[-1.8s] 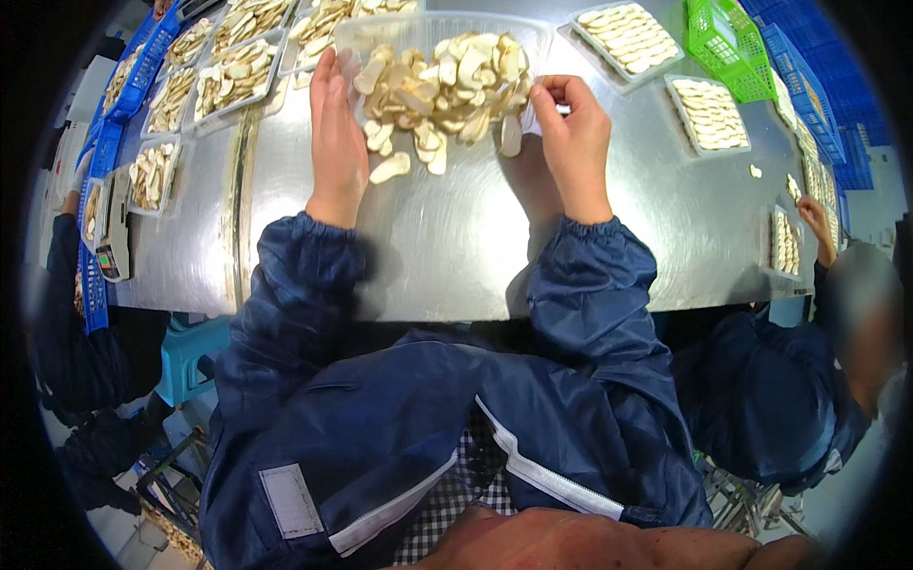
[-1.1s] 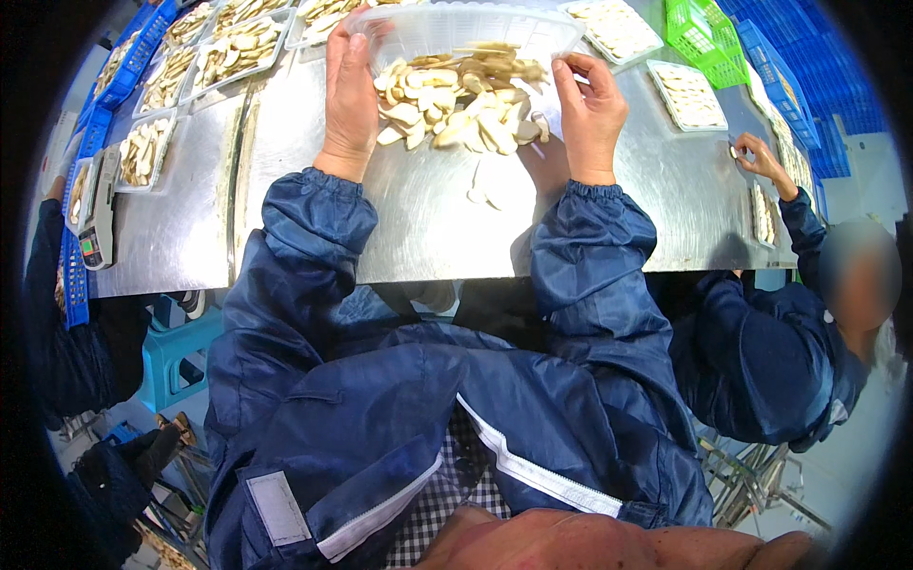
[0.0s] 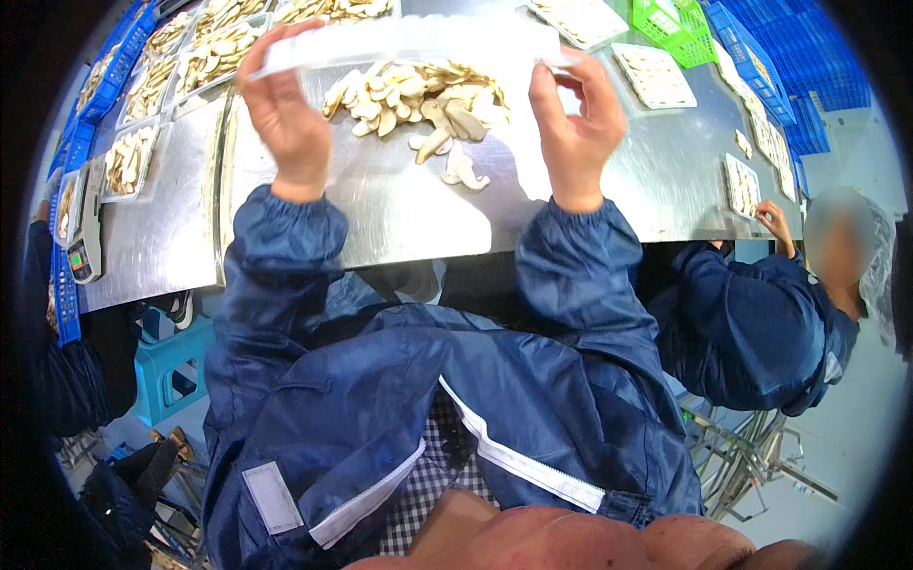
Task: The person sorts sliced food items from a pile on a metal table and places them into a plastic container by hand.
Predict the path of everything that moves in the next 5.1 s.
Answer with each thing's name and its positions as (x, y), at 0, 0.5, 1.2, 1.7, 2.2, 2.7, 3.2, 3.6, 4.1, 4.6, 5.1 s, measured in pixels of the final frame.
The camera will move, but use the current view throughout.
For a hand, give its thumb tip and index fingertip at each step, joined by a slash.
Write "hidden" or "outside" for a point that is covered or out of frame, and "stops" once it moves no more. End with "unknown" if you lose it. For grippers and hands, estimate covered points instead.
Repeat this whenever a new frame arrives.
clear plastic tray: (414, 46) (403, 260) (381, 238) (368, 250) (382, 250) (389, 244) (389, 247) (390, 243) (398, 205) (416, 233) (416, 233)
pale mushroom slice: hidden hidden hidden hidden (426, 141) (426, 138) (522, 143) hidden hidden hidden hidden
left hand: (273, 75)/(281, 32) (305, 260)/(293, 227) (289, 210)/(280, 183) (292, 214)/(281, 187) (306, 209)/(296, 183) (298, 187)/(296, 168) (308, 202)/(304, 173) (300, 199)/(300, 169) (309, 170)/(311, 144) (308, 188)/(311, 167) (281, 209)/(283, 193)
right hand: (534, 76)/(544, 62) (504, 264)/(509, 245) (493, 194)/(495, 188) (454, 152)/(456, 137) (476, 145)/(485, 136) (434, 140)/(437, 127) (530, 140)/(534, 135) (511, 152)/(522, 128) (472, 127)/(487, 90) (496, 123)/(504, 100) (492, 109)/(496, 101)

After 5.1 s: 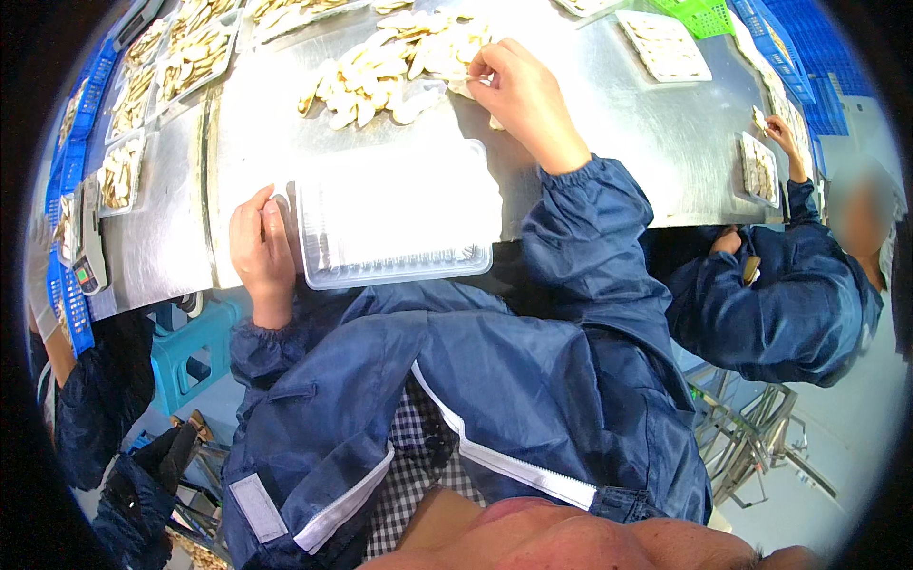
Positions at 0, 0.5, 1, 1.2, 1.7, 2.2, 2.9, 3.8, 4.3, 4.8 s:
pale mushroom slice: (468, 85) (523, 128) (595, 126) (589, 140) (563, 147) stops
pale mushroom slice: hidden hidden hidden hidden hidden (491, 58) (546, 89) hidden hidden hidden
pale mushroom slice: hidden hidden hidden hidden hidden hidden hidden (453, 70) (547, 109) (590, 126)
right hand: (477, 82)/(481, 74) (537, 113)/(547, 107) (603, 121)/(608, 113) (604, 137)/(605, 124) (581, 143)/(590, 136) (490, 60)/(500, 47) (560, 80)/(568, 75) (454, 71)/(468, 64) (554, 104)/(556, 110) (603, 114)/(602, 117)

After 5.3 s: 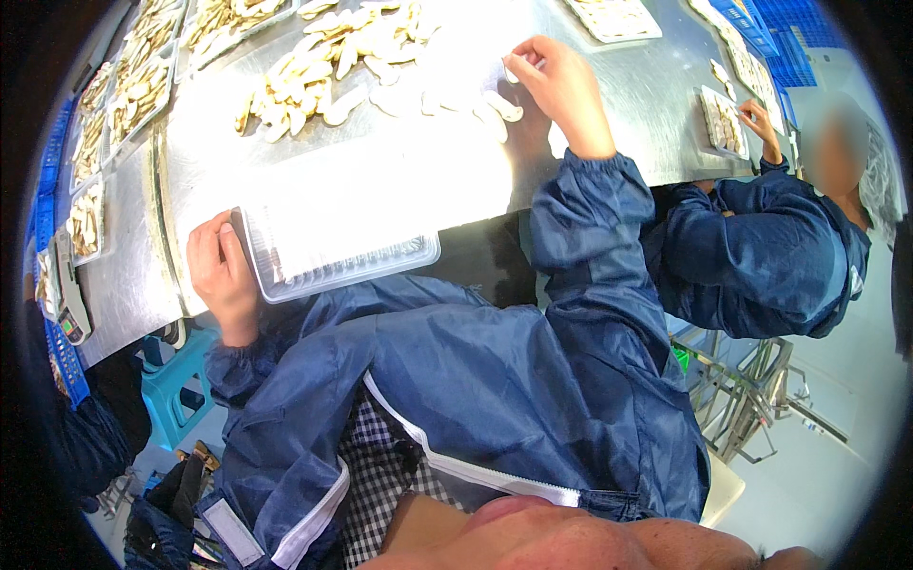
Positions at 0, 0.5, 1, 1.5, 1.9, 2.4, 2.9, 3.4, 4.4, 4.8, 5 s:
pale mushroom slice: hidden (431, 30) (500, 74) (511, 114) hidden hidden hidden hidden hidden hidden hidden
pale mushroom slice: hidden hidden hidden hidden (431, 38) (468, 75) hidden hidden hidden hidden hidden
pale mushroom slice: hidden hidden hidden hidden hidden hidden hidden hidden (311, 70) (366, 78) (385, 88)
right hand: (508, 62)/(516, 56) (431, 40)/(439, 21) (504, 62)/(504, 61) (525, 96)/(523, 95) (443, 44)/(435, 27) (475, 71)/(487, 62) (392, 43)/(386, 23) (382, 52)/(400, 40) (324, 75)/(319, 60) (376, 85)/(376, 74) (397, 87)/(392, 76)

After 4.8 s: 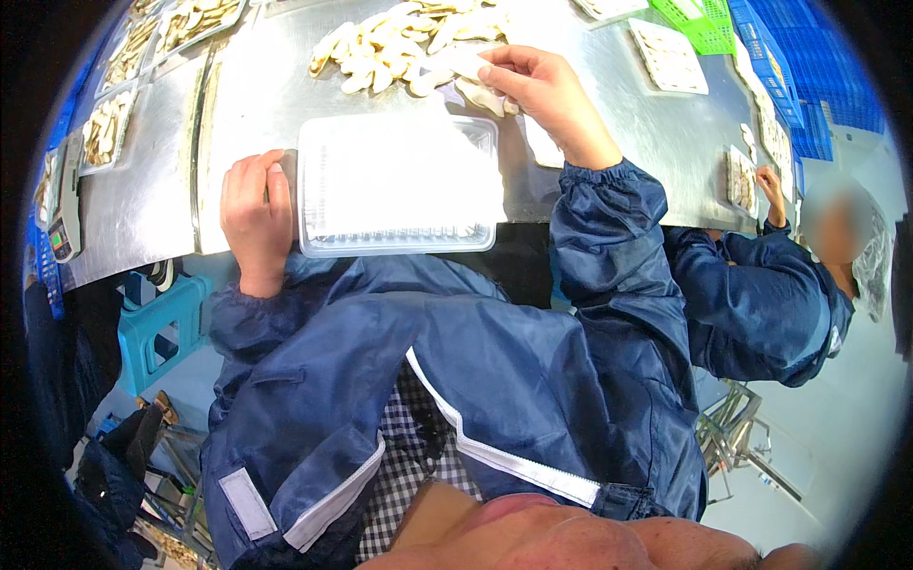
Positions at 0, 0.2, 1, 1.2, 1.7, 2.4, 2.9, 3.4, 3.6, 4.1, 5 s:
pale mushroom slice: (468, 63) (483, 78) (586, 132) hidden hidden hidden hidden hidden hidden hidden hidden
pale mushroom slice: hidden hidden hidden hidden hidden hidden (460, 83) (440, 71) (484, 84) (610, 95) (595, 95)
right hand: (478, 73)/(476, 62) (498, 81)/(489, 69) (595, 131)/(594, 124) (529, 87)/(531, 78) (511, 72)/(517, 72) (418, 65)/(426, 51) (460, 79)/(464, 65) (448, 71)/(453, 68) (498, 75)/(490, 82) (623, 101)/(614, 105) (465, 57)/(462, 41)

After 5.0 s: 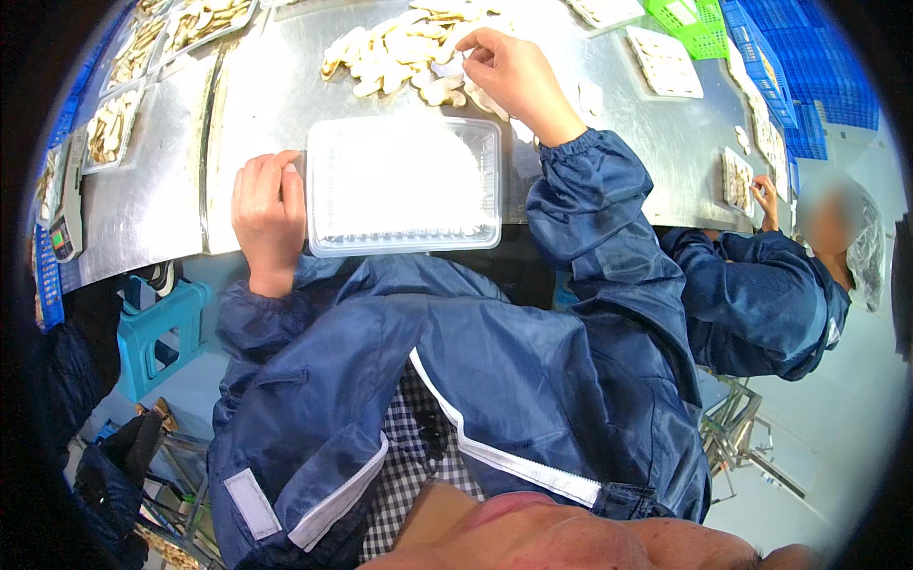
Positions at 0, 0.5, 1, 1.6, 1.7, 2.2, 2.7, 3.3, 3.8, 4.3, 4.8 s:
pale mushroom slice: (454, 63) (471, 66) (479, 64) hidden hidden hidden hidden hidden hidden hidden hidden
pale mushroom slice: hidden hidden hidden (445, 54) (430, 54) (581, 81) (593, 92) hidden hidden hidden hidden
pale mushroom slice: hidden hidden hidden hidden hidden hidden (399, 73) (489, 81) hidden hidden hidden
pale mushroom slice: hidden hidden hidden hidden hidden hidden hidden hidden hidden (435, 75) (488, 66)
right hand: (462, 62)/(459, 46) (482, 71)/(479, 53) (501, 77)/(484, 62) (457, 57)/(459, 41) (441, 56)/(439, 42) (582, 95)/(585, 80) (392, 86)/(406, 60) (517, 86)/(512, 87) (497, 94)/(510, 80) (446, 71)/(457, 71) (507, 67)/(495, 66)

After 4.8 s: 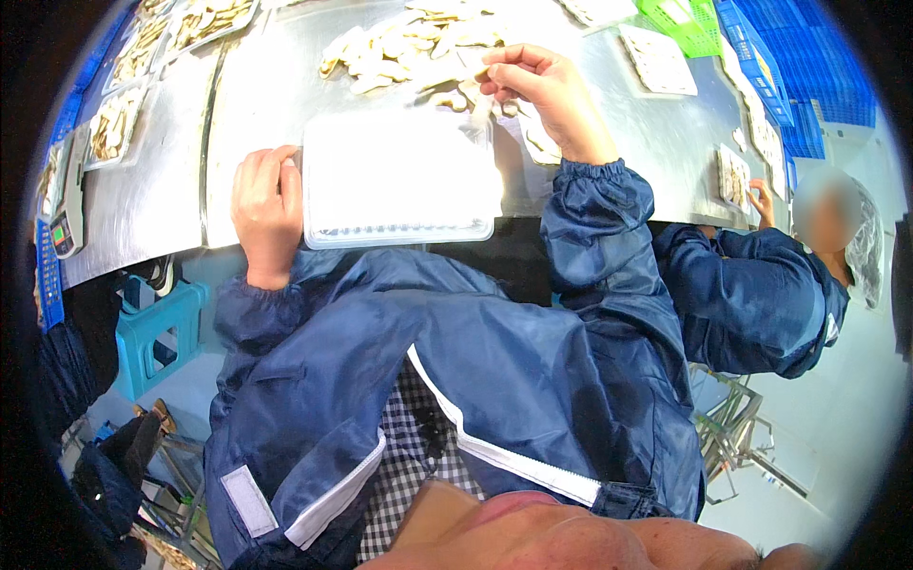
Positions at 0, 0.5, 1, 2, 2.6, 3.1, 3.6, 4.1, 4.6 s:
pale mushroom slice: (474, 66) (535, 86) (576, 107) hidden hidden hidden hidden hidden hidden
pale mushroom slice: hidden hidden hidden hidden hidden (410, 41) (418, 28) (551, 68) hidden
right hand: (492, 66)/(481, 66) (552, 86)/(543, 76) (594, 106)/(584, 93) (556, 150)/(565, 131) (538, 134)/(545, 116) (412, 56)/(417, 34) (432, 26)/(436, 24) (573, 59)/(558, 54) (493, 40)/(496, 24)

